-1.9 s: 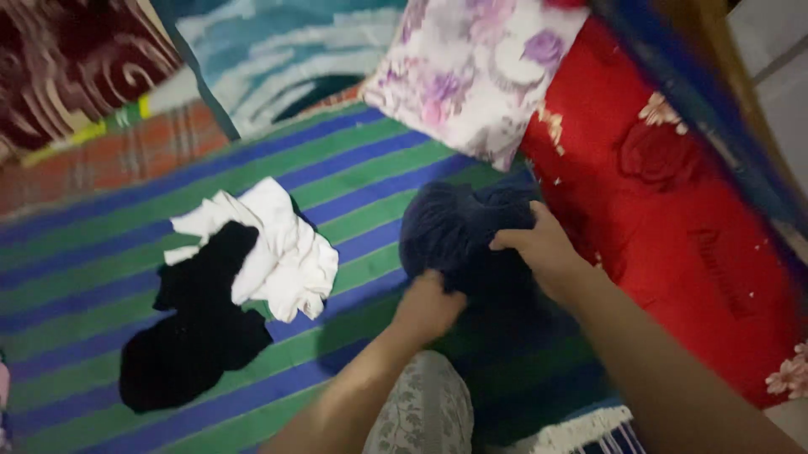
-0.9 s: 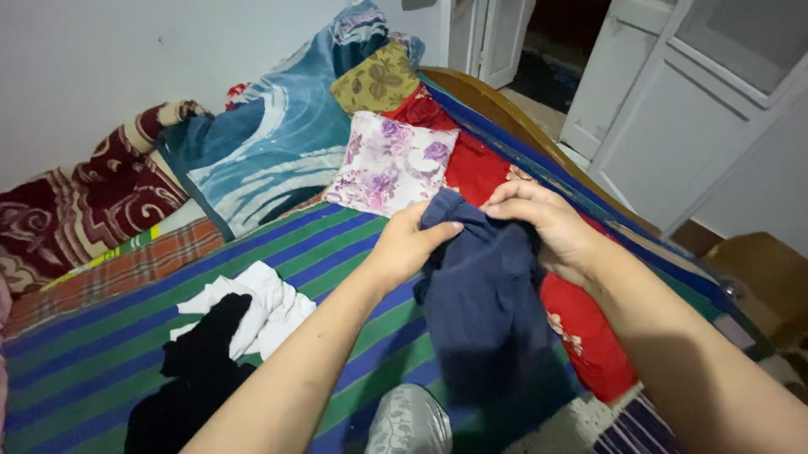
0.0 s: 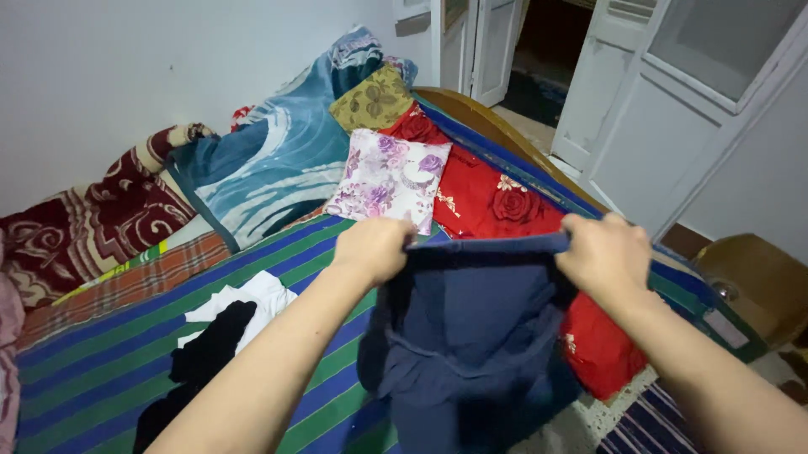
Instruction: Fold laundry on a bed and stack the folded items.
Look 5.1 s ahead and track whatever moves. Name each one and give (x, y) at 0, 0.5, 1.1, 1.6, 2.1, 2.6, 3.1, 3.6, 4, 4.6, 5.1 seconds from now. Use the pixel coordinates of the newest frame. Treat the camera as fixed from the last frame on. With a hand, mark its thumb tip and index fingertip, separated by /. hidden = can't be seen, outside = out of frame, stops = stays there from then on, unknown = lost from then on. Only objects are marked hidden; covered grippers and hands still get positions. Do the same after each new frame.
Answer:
navy blue shorts: (470, 334) (470, 279) (467, 317) (444, 282) (448, 310) (481, 273) (444, 274) (414, 245) (437, 260) (450, 267) (445, 289)
left hand: (397, 252)/(409, 246) (315, 268)/(307, 246) (302, 215)/(293, 216) (345, 212)/(350, 231) (473, 265)/(484, 233) (438, 239)/(393, 184) (415, 207)/(405, 193) (426, 164)/(441, 175) (421, 117)/(416, 121) (431, 232)/(440, 218) (419, 269)/(383, 193)
right hand: (565, 250)/(566, 232) (623, 230)/(609, 219) (611, 233)/(606, 217) (547, 200)/(549, 208) (443, 201)/(435, 210) (492, 209)/(470, 189) (484, 183)/(475, 140) (394, 273)/(434, 192) (438, 207)/(421, 216) (490, 153)/(452, 183) (460, 241)/(470, 189)

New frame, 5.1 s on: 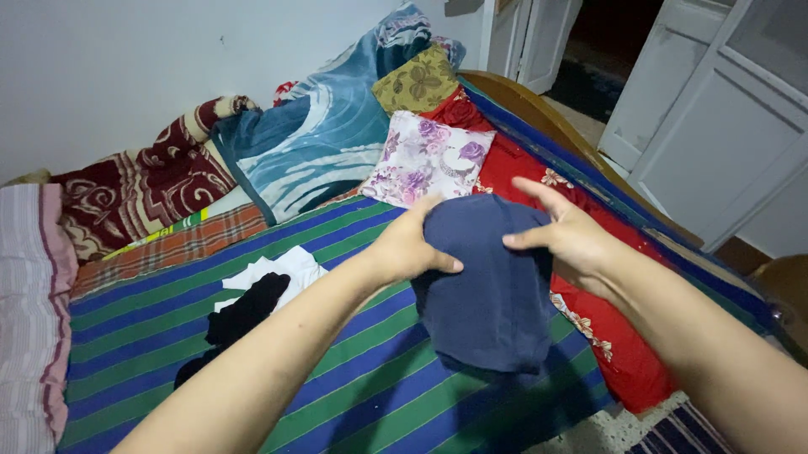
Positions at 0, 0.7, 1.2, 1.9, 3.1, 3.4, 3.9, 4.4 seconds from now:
navy blue shorts: (486, 284) (483, 262) (472, 213) (470, 265) (393, 429) outside outside hidden
left hand: (461, 261)/(428, 177) (446, 203)/(441, 191) (449, 201)/(458, 183) (416, 221)/(447, 240) (372, 427)/(376, 380) outside outside unknown
right hand: (508, 235)/(521, 181) (515, 210)/(557, 185) (528, 209)/(465, 235) (500, 221)/(471, 235) (387, 308)/(381, 343) (287, 397)/(279, 415) outside unknown

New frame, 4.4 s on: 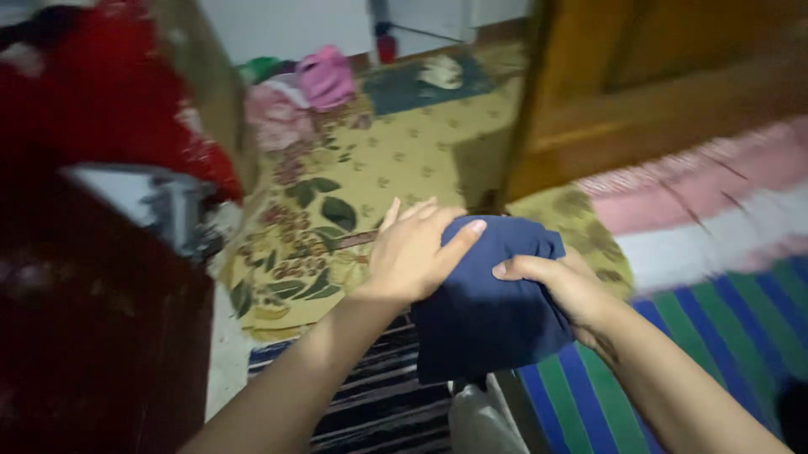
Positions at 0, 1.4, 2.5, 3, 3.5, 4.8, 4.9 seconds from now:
navy blue shorts: (490, 300) (296, 16) outside outside outside outside outside
left hand: (480, 233)/(468, 215) outside/(288, 4) outside outside outside outside/(7, 18) outside
right hand: (503, 272)/(494, 255) outside outside outside outside outside outside

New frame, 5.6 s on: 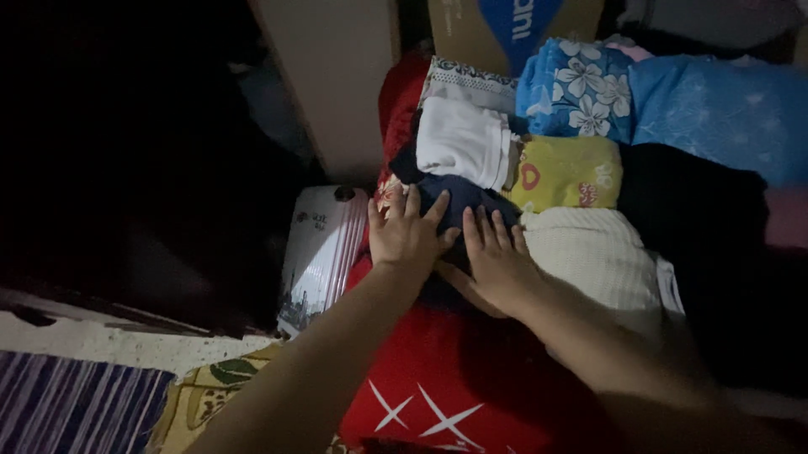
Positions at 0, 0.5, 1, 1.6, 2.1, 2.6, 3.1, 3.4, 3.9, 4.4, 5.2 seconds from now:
left hand: (457, 233)/(445, 191) (436, 276)/(415, 226) (170, 372)/(110, 331) outside outside outside outside outside unknown
right hand: (440, 272)/(471, 210) (451, 278)/(485, 226) (200, 353)/(206, 280) outside outside outside outside outside outside unknown

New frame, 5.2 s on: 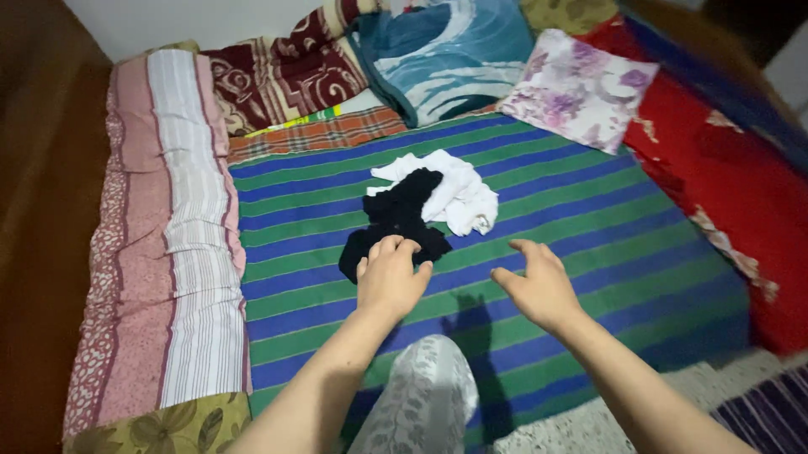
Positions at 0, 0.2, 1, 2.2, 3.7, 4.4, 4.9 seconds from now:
black garment: (396, 222) (396, 222) (401, 228) (497, 233) (624, 376) (623, 354) (626, 369)
left hand: (429, 267)/(416, 248) (411, 238)/(400, 227) (392, 263)/(359, 235) (448, 155)/(481, 172) (543, 289)/(545, 273) (588, 289)/(570, 274) (567, 283)/(553, 280)
right hand: (497, 272)/(516, 240) (474, 238)/(488, 216) (423, 264)/(437, 242) (513, 232)/(483, 227) (780, 320)/(769, 231) outside/(791, 272) outside/(799, 267)

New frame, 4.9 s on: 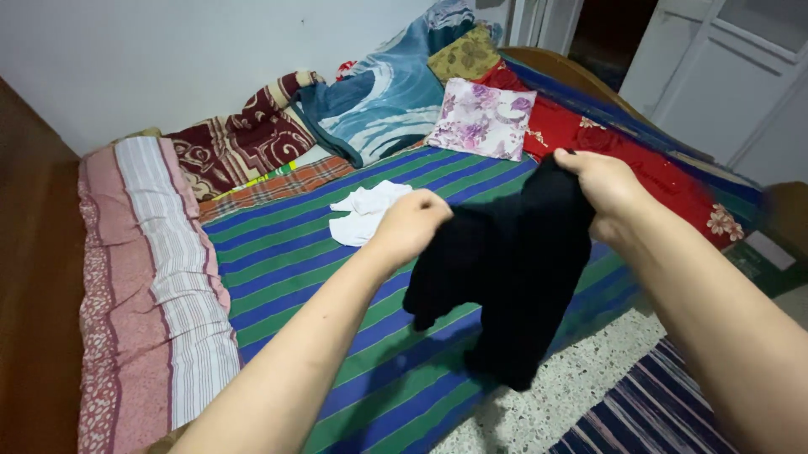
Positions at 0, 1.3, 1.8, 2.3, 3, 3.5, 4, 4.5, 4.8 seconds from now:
black garment: (508, 262) (432, 288) (410, 269) (420, 275) (477, 297) (473, 278) (465, 263) (466, 283) (459, 277)
left hand: (444, 203)/(442, 209) (472, 237)/(462, 250) (463, 252)/(450, 249) (470, 241)/(464, 226) (386, 257)/(417, 276) (405, 242)/(410, 219) (378, 191)/(394, 178) (437, 196)/(456, 188) (450, 210)/(462, 162)
right hand: (556, 153)/(551, 164) (396, 290)/(393, 269) (536, 231)/(527, 244) (535, 196)/(452, 227) (505, 214)/(489, 231) (537, 216)/(524, 211) (542, 184)/(528, 180) (486, 196)/(469, 193) (484, 211)/(477, 187)

